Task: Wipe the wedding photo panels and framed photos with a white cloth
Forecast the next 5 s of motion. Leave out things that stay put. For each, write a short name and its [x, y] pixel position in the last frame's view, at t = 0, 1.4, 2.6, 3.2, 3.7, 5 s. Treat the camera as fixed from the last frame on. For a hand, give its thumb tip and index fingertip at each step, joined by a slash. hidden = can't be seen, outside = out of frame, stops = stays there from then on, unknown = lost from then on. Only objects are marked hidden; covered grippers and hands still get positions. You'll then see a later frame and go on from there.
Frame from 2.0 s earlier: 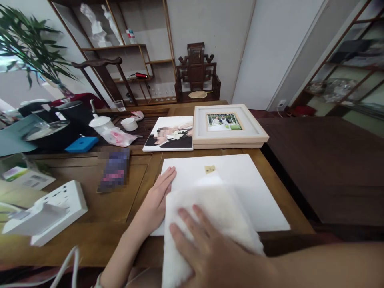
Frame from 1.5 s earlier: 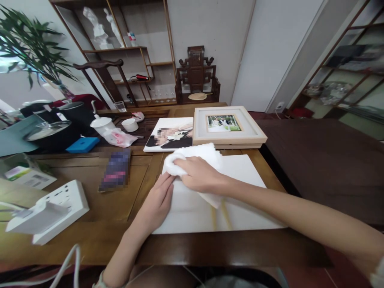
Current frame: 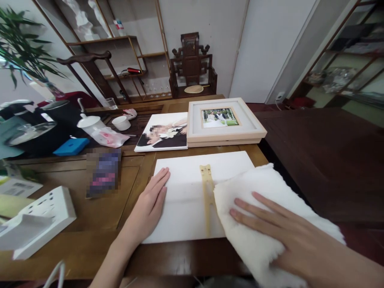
white cloth: [267, 220] [241, 182] [216, 222] [200, 204] [201, 170] [190, 160]
left hand: [167, 188]/[172, 172] [166, 188]/[171, 173] [166, 189]/[170, 173] [165, 190]/[172, 174] [163, 189]/[164, 170] [167, 190]/[172, 176]
right hand: [283, 256]/[273, 269] [245, 212]/[224, 211] [221, 257]/[204, 255] [198, 251]/[182, 244] [196, 198]/[179, 186] [174, 169]/[167, 170]

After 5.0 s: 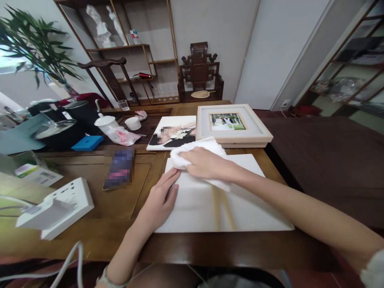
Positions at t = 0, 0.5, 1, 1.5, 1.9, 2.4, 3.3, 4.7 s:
white cloth: [201, 158] [270, 166] [240, 162] [264, 216] [243, 160] [272, 219] [253, 191] [253, 185]
right hand: [187, 166]/[179, 167] [274, 175]/[254, 170] [251, 183]/[231, 181] [271, 251]/[247, 240] [240, 184]/[228, 176] [281, 255]/[262, 248] [258, 222]/[243, 218] [259, 216]/[243, 210]

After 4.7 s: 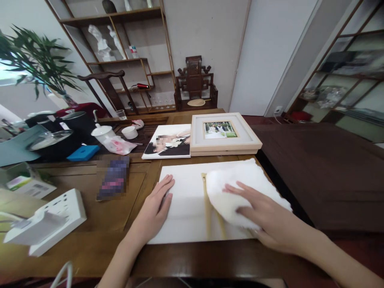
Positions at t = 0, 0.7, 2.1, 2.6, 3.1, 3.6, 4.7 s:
white cloth: [243, 192] [211, 169] [197, 173] [196, 230] [255, 155] [246, 184] [182, 225]
left hand: [173, 194]/[176, 181] [173, 194]/[176, 181] [167, 191]/[171, 176] [162, 189]/[171, 179] [172, 194]/[176, 183] [173, 193]/[176, 182] [143, 191]/[148, 186]
right hand: [249, 223]/[234, 218] [201, 195]/[193, 188] [185, 196]/[175, 181] [205, 284]/[184, 269] [262, 177]/[259, 187] [258, 214]/[231, 210] [183, 265]/[167, 267]

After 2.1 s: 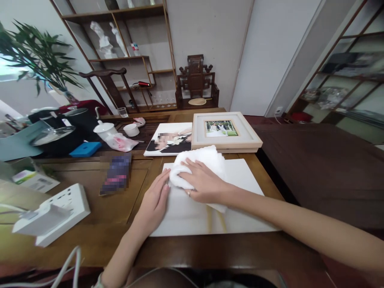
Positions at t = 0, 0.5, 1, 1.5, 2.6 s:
white cloth: [198, 170] [197, 223] [255, 152] [246, 180] [184, 218]
left hand: [169, 186]/[173, 172] [165, 184]/[173, 175] [174, 189]/[178, 179] [175, 189]/[177, 178] [146, 186]/[150, 182]
right hand: [186, 191]/[177, 177] [206, 272]/[186, 258] [262, 173]/[259, 183] [257, 209]/[231, 205] [185, 255]/[169, 257]

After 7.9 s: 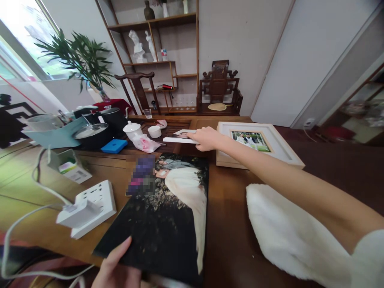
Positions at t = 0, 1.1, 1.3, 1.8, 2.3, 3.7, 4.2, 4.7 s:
right hand: [198, 145]/[183, 136] [199, 139]/[192, 134] [193, 146]/[189, 139] [192, 156]/[191, 147] unknown

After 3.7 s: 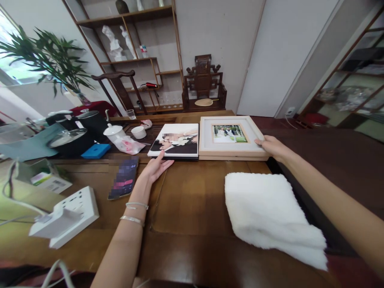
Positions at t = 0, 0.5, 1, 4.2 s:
white cloth: [269, 214] [269, 214] [269, 214] [322, 186]
framed garden wedding photo: [229, 134] [229, 133] [229, 133] [209, 217]
left hand: [164, 151]/[167, 151] [167, 154]/[171, 161] [203, 138]/[197, 143] [173, 216]/[175, 211]

